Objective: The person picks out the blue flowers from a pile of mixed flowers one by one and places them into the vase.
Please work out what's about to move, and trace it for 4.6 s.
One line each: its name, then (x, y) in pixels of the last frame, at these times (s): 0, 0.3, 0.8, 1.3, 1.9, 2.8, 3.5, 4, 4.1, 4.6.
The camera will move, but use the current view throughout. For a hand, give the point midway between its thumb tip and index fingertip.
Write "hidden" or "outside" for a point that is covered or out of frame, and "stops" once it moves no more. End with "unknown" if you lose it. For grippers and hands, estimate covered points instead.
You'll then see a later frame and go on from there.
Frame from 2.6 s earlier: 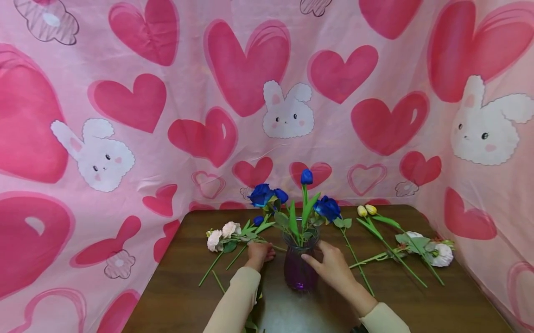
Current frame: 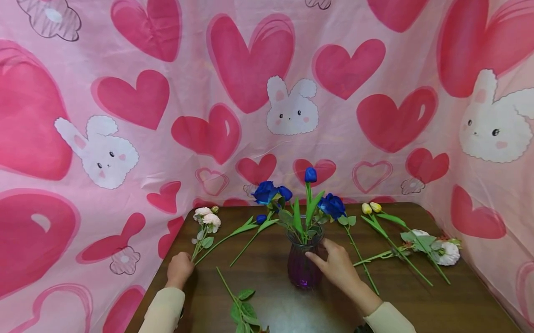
blue tulip: (231, 236) (231, 236) (231, 236) (231, 236) (232, 235) (233, 236) (229, 223) (234, 209) (235, 209) (237, 195)
left hand: (187, 268) (183, 271) (186, 266) (214, 247) (218, 248) (212, 254) (212, 246) (219, 237) (221, 235) (229, 226)

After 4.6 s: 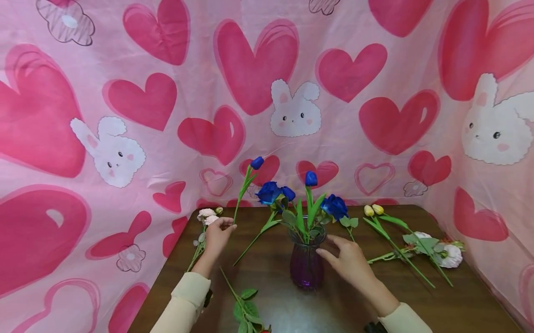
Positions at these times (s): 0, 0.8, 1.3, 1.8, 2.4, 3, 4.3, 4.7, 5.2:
blue tulip: (241, 194) (254, 176) (281, 178) (298, 184) (300, 184) (306, 173) (280, 206) (276, 219) (276, 222)
left hand: (233, 225) (256, 216) (282, 221) (299, 226) (303, 229) (289, 238) (308, 243) stops
right hand: (321, 247) (317, 235) (299, 215) (299, 207) (302, 206) (309, 194) (292, 219) (289, 230) (289, 234)

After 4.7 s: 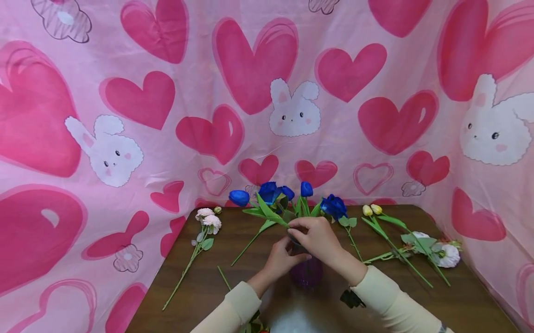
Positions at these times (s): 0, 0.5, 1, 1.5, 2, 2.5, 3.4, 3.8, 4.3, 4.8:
right hand: (288, 231) (288, 234) (291, 236) (291, 236) (301, 224) (322, 238) (316, 234) stops

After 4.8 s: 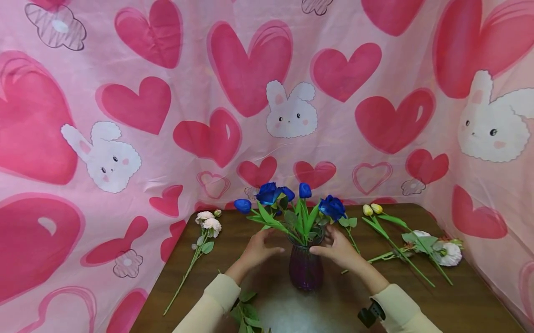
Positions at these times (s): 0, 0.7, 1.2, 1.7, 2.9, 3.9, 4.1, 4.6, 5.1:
blue tulip: (264, 229) (264, 229) (261, 234) (261, 233) (259, 232) (251, 205) (246, 194) (232, 177) (221, 162)
left hand: (280, 240) (251, 246) (249, 251) (247, 256) (240, 258) (239, 240) (237, 232) (229, 215) (221, 201)

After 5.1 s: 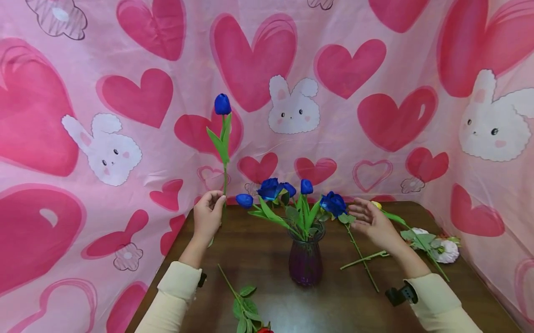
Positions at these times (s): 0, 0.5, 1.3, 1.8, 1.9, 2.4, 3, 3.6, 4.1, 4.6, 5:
blue tulip: (225, 157) (239, 148) (316, 175) (331, 187) (333, 188) (337, 182) (355, 181) (348, 201) (339, 213) (342, 218) (341, 218)
left hand: (223, 197) (238, 193) (297, 220) (309, 229) (310, 230) (305, 231) (291, 248) (303, 243) stops
right hand: (354, 212) (355, 193) (323, 205) (320, 209) (321, 210) (325, 207) (339, 199) (334, 216) (328, 227) stops

